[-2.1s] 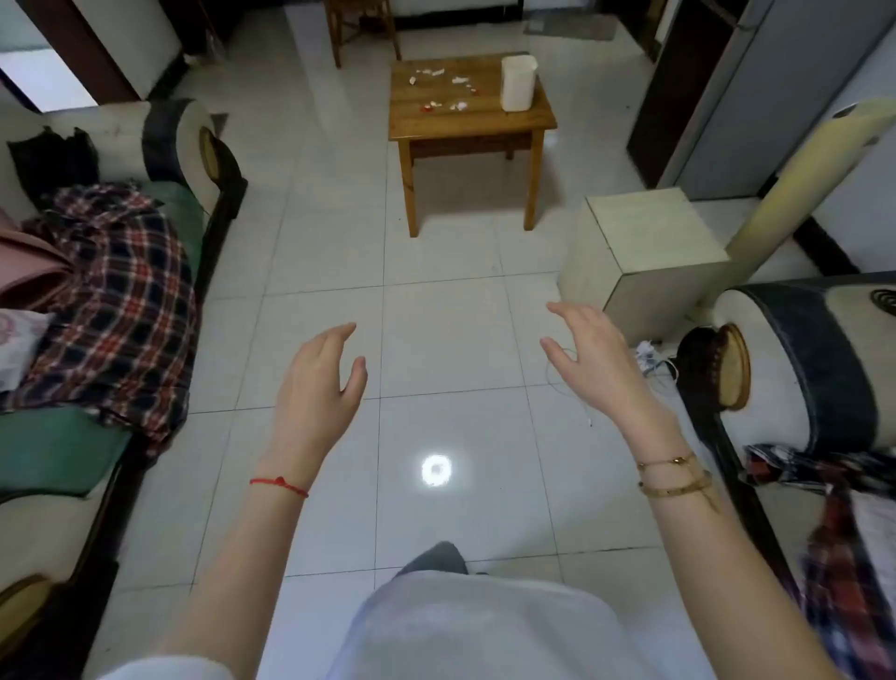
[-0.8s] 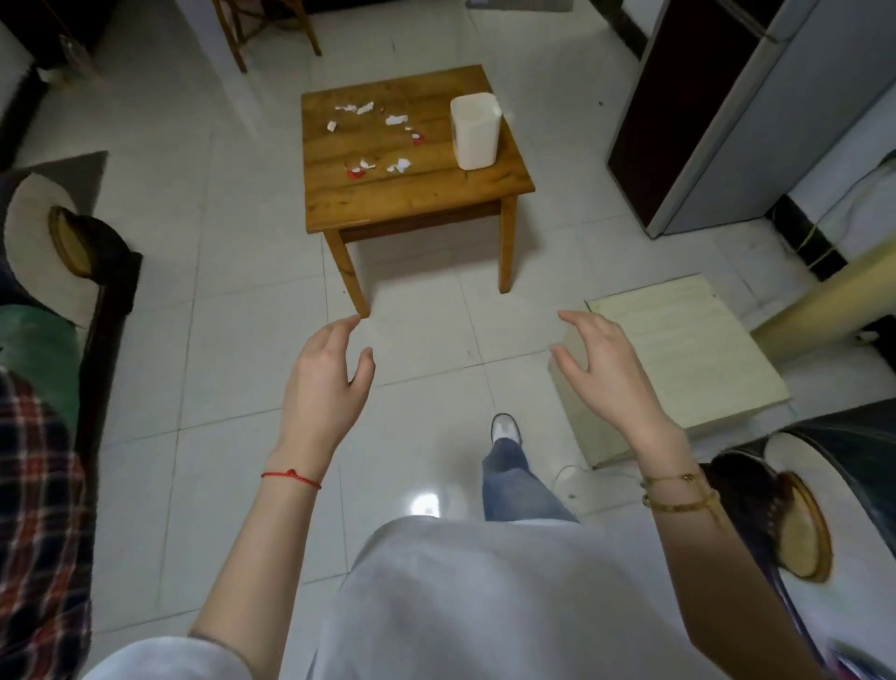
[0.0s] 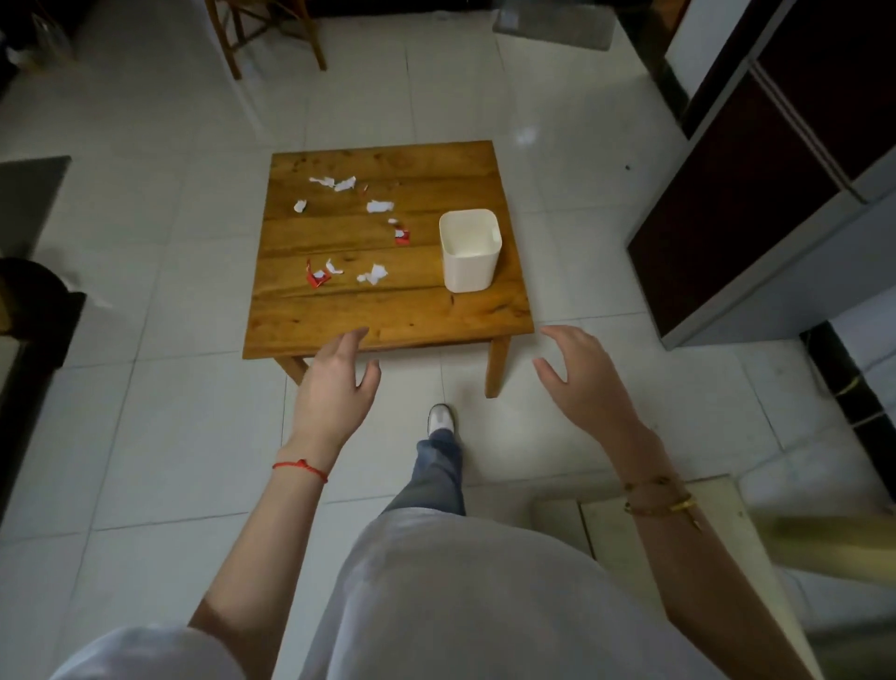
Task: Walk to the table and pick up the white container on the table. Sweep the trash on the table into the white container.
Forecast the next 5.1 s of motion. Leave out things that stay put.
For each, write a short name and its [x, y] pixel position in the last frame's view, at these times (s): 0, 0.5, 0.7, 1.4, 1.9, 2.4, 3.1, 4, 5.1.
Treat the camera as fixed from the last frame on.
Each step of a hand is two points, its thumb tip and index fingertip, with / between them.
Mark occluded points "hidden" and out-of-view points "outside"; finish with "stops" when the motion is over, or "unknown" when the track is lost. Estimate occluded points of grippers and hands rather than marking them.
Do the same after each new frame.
white plastic container: [469, 250] [469, 250] [469, 250] [465, 253] [413, 289] [347, 347] [355, 378] stops
crumpled white paper scrap: [372, 273] [372, 273] [372, 273] [372, 273] [372, 273] [372, 273] [372, 273] [342, 350] hidden
red candy wrapper: [318, 278] [318, 278] [318, 278] [318, 278] [318, 278] [318, 278] [318, 278] [318, 278] [309, 328]
red wrapper strip: [308, 266] [308, 266] [308, 266] [308, 266] [308, 266] [308, 266] [308, 266] [308, 266] [303, 307]
left hand: [372, 359]/[365, 330] [425, 221]/[413, 212] [444, 220]/[427, 218] [436, 241]/[433, 232] [384, 278]/[381, 271] [305, 334]/[308, 323] [316, 368]/[324, 369] stops
right hand: [537, 360]/[545, 331] [523, 214]/[529, 201] [522, 202]/[525, 190] [503, 221]/[503, 210] [455, 228]/[455, 215] [371, 277]/[372, 259] [363, 280]/[365, 260] [342, 362]/[335, 351] [312, 324]/[307, 310]

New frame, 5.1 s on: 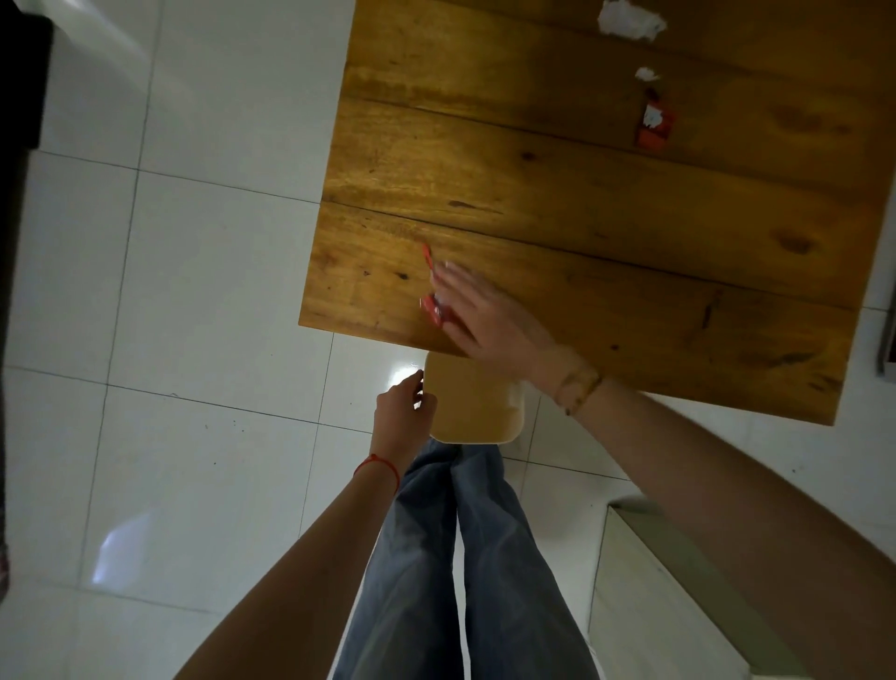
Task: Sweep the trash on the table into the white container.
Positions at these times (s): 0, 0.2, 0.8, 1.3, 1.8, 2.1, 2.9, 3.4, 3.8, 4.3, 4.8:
white plastic container: [475, 398] [472, 408] [505, 490] [670, 611] outside outside outside outside outside outside outside
red candy wrapper: [433, 308] [455, 410] [490, 490] [621, 597] outside outside outside outside outside outside outside
red wrapper strip: [427, 255] [436, 375] [466, 468] [602, 553] outside outside outside outside outside outside outside
left hand: [424, 391]/[433, 384] [431, 400]/[437, 403] [453, 474]/[464, 461] [608, 570]/[601, 559] outside outside outside outside outside outside outside
right hand: [445, 319]/[437, 275] [463, 416]/[451, 377] [565, 494]/[561, 443] outside/[855, 632] outside outside outside outside outside outside [808, 59]/[759, 53]

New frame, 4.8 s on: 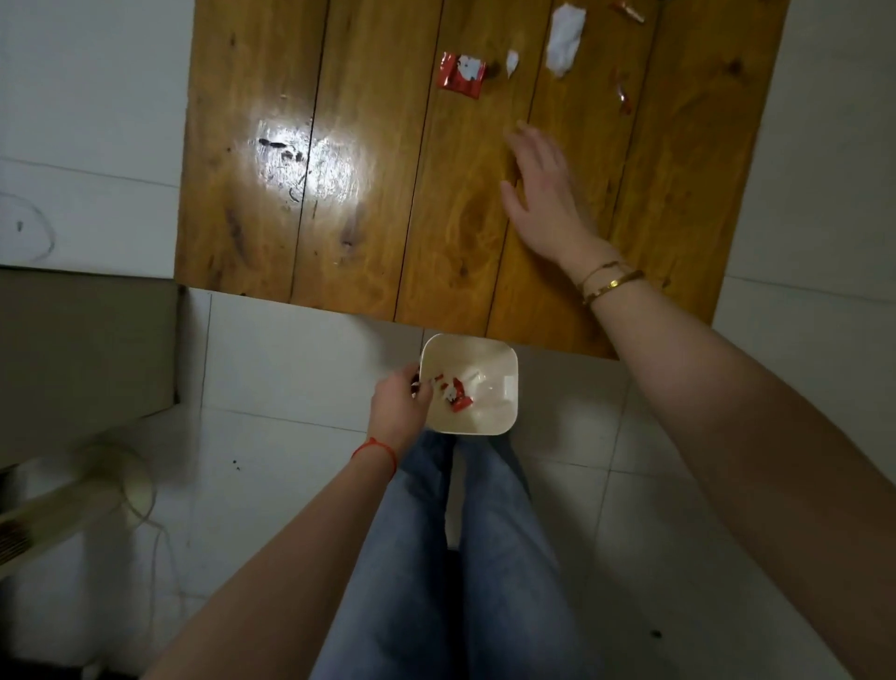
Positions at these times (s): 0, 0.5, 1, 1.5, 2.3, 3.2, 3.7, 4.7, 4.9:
white plastic container: [469, 384] [467, 371] [465, 368] [467, 373] [436, 374] [426, 425] [609, 502] outside outside
red candy wrapper: [458, 395] [461, 373] [456, 369] [459, 375] [435, 386] [423, 441] [588, 534] outside outside
red wrapper strip: [441, 380] [442, 361] [436, 357] [440, 363] [415, 372] hidden hidden hidden hidden
red candy wrapper: [462, 73] [453, 83] [439, 224] [439, 224] [399, 308] [386, 401] [546, 451] outside outside
tiny white paper bit: [511, 62] [511, 62] [511, 62] [467, 121] hidden hidden hidden hidden hidden
flat white paper scrap: [564, 38] [564, 38] [564, 38] [500, 79] [421, 291] hidden hidden hidden hidden
left hand: [431, 379]/[434, 379] [427, 363]/[432, 354] [424, 358]/[429, 348] [426, 364]/[430, 353] [396, 373]/[401, 367] [375, 417]/[388, 403] [551, 469]/[545, 461] outside outside
right hand: [506, 179]/[512, 129] [463, 128]/[461, 81] [493, 157]/[494, 107] [470, 153]/[474, 108] [421, 326]/[403, 282] [466, 415]/[468, 365] [754, 537]/[771, 466] outside outside

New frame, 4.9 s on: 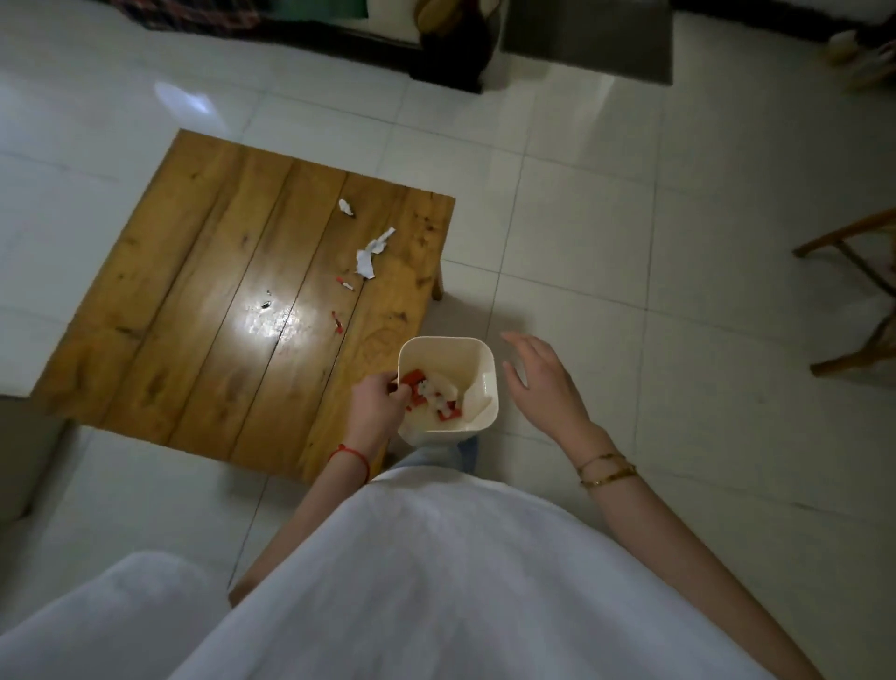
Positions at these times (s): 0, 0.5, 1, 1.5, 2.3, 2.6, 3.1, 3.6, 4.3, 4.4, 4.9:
white plastic container: [447, 388] [430, 294] [455, 262] [469, 275] [452, 291] [452, 289] [450, 290] [449, 293] [449, 305] [448, 308] [444, 318]
red candy wrapper: [448, 411] [439, 313] [466, 275] [477, 283] [459, 291] [458, 291] [456, 292] [454, 296] [454, 307] [453, 308] [451, 320]
red candy wrapper: [414, 384] [401, 302] [432, 280] [453, 295] [439, 308] [440, 309] [438, 311] [438, 315] [437, 325] [437, 327] [435, 340]
long twisted white paper scrap: [372, 252] [372, 252] [372, 252] [372, 252] [424, 294] [444, 303] hidden hidden hidden hidden hidden
small white paper wad: [346, 208] [346, 208] [346, 208] [346, 208] [346, 208] [346, 208] [336, 216] [372, 275] [436, 312] hidden hidden
red and white wrapper strip: [344, 283] [344, 283] [344, 283] [344, 283] [344, 283] [344, 283] [344, 283] [344, 283] [344, 283] [344, 283] [388, 308]
left hand: [409, 380]/[411, 384] [397, 298]/[393, 297] [434, 276]/[431, 279] [454, 289]/[456, 292] [445, 308]/[448, 307] [443, 308]/[443, 309] [442, 309]/[440, 310] [442, 314]/[440, 313] [442, 324]/[441, 323] [441, 325]/[441, 325] [439, 338]/[438, 337]
right hand: [508, 360]/[506, 332] [466, 235]/[456, 216] [446, 199]/[426, 190] [408, 219]/[386, 214] [454, 275]/[438, 283] [391, 234]/[370, 230] [365, 233]/[343, 222] [411, 264]/[387, 263] [452, 294]/[428, 306] [439, 294]/[413, 303] [379, 294]/[352, 292]

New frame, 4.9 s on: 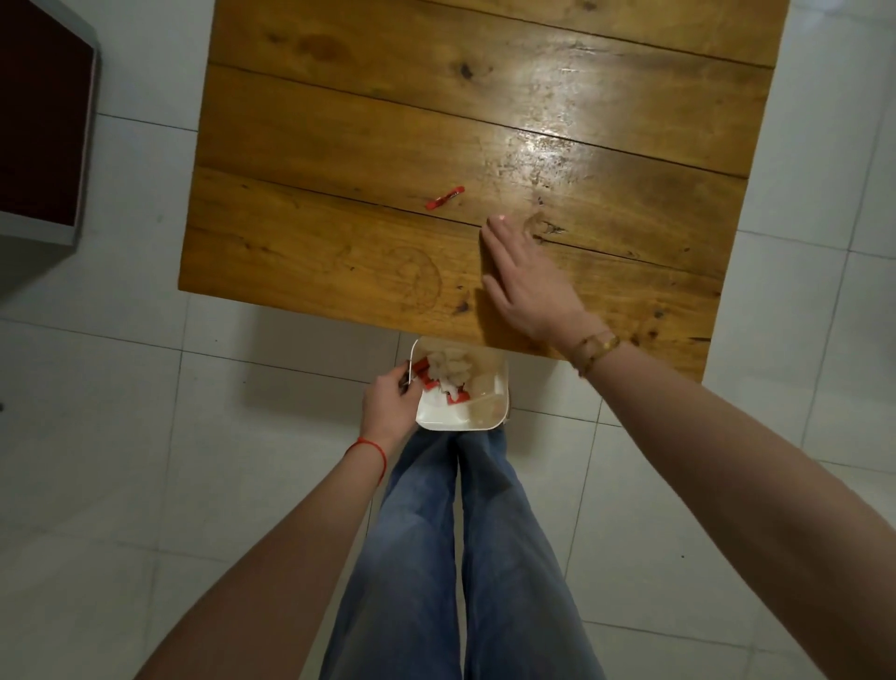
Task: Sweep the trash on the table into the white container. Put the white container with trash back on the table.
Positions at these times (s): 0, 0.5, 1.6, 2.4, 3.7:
white plastic container: [459, 384] [452, 382] [455, 410] [514, 123] outside
red candy wrapper: [458, 395] [449, 393] [457, 426] [514, 173] outside
red candy wrapper: [424, 372] [417, 370] [415, 399] hidden hidden
red and white wrapper strip: [474, 287] [434, 365] [434, 395] hidden hidden
left hand: [421, 380]/[428, 376] [413, 378]/[419, 377] [413, 407]/[421, 406] [441, 92]/[445, 98] outside
right hand: [484, 274]/[488, 225] [464, 335]/[449, 292] [490, 395]/[488, 343] [654, 139]/[658, 94] outside

